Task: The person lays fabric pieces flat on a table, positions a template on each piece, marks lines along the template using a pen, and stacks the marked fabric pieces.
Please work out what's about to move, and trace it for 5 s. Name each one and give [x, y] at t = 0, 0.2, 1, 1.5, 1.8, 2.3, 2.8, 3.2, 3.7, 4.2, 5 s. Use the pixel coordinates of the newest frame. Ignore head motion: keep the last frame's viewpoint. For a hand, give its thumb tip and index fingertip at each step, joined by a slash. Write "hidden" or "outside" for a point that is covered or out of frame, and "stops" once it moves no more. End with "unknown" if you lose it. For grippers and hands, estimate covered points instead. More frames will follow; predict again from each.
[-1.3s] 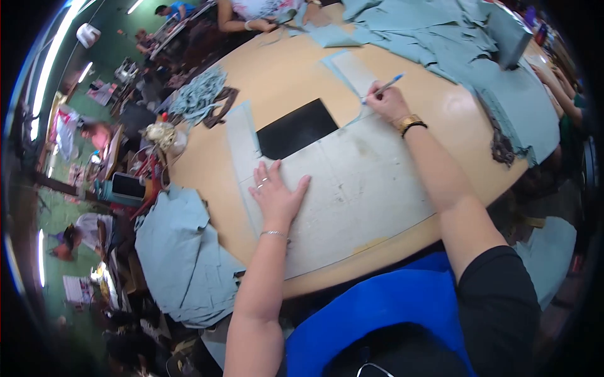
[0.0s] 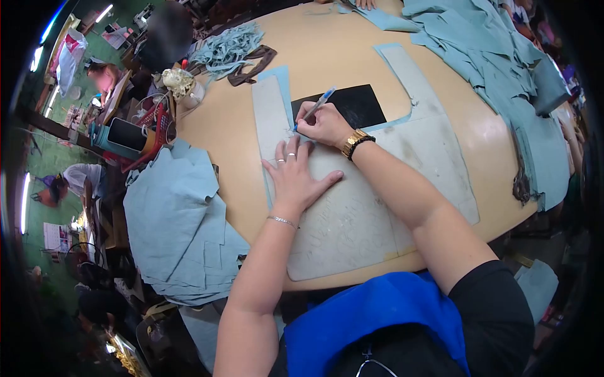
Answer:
blue pen: [314, 107] [315, 108] [408, 133] [486, 181] [510, 200] [519, 173] [444, 172] [447, 172] [447, 169] [446, 172] [409, 225]
grey cardboard template: [368, 198] [369, 200] [369, 195] [374, 191] [396, 193] [495, 99] stops
light blue fabric piece: [281, 83] [281, 83] [281, 83] [281, 83] [281, 83] [368, 190] [205, 327] [222, 359] [154, 376] outside outside
light blue fabric piece: [175, 217] [175, 217] [175, 217] [175, 217] [175, 217] [175, 217] [175, 217] [175, 217] [175, 217] [175, 217] [297, 209]
left hand: [339, 176]/[305, 143] [339, 176]/[305, 144] [338, 181]/[308, 150] [323, 232]/[291, 204] [319, 228]/[284, 202] [290, 206]/[282, 202] [163, 350]/[158, 347] [197, 374]/[198, 371] outside/[127, 371] [189, 331]/[180, 335] [372, 245]/[388, 233]
right hand: [300, 125]/[303, 122] [300, 125]/[303, 122] [387, 112]/[379, 110] [475, 174]/[478, 163] [496, 181]/[497, 164] [509, 156]/[525, 144] [429, 169]/[430, 147] [430, 168]/[431, 147] [430, 167]/[432, 147] [433, 168]/[434, 148] [399, 231]/[396, 217]

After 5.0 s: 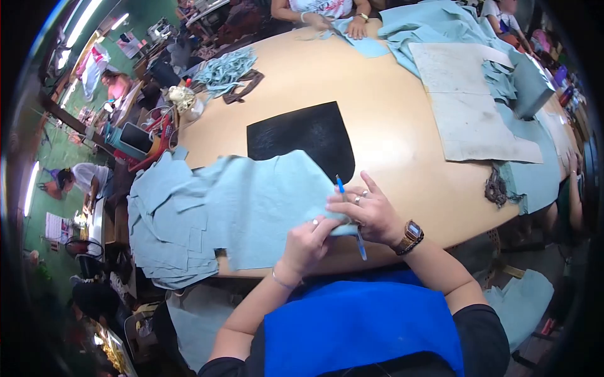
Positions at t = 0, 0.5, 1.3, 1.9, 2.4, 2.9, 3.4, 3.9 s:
blue pen: [350, 215] [388, 232] [418, 58] [416, 116] [461, 179] [499, 162] [522, 114] [496, 146]
grey cardboard template: [462, 104] [462, 104] [462, 104] [462, 104] [462, 104] [466, 98] [471, 79] [370, 180]
light blue fabric piece: [269, 207] [310, 223] [301, 148] [314, 108] [331, 184] [329, 184] [326, 194] [326, 194]
left hand: [320, 233]/[331, 221] [286, 270]/[291, 261] [200, 113]/[210, 108] [246, 170]/[248, 157] [276, 248]/[280, 235] [310, 254]/[314, 242] [305, 273]/[303, 252] [251, 184]/[285, 165]
right hand: [343, 221]/[336, 206] [372, 232]/[361, 228] [396, 59]/[387, 60] [410, 116]/[397, 104] [457, 165]/[456, 164] [491, 142]/[498, 146] [502, 83]/[507, 79] [464, 122]/[441, 104]

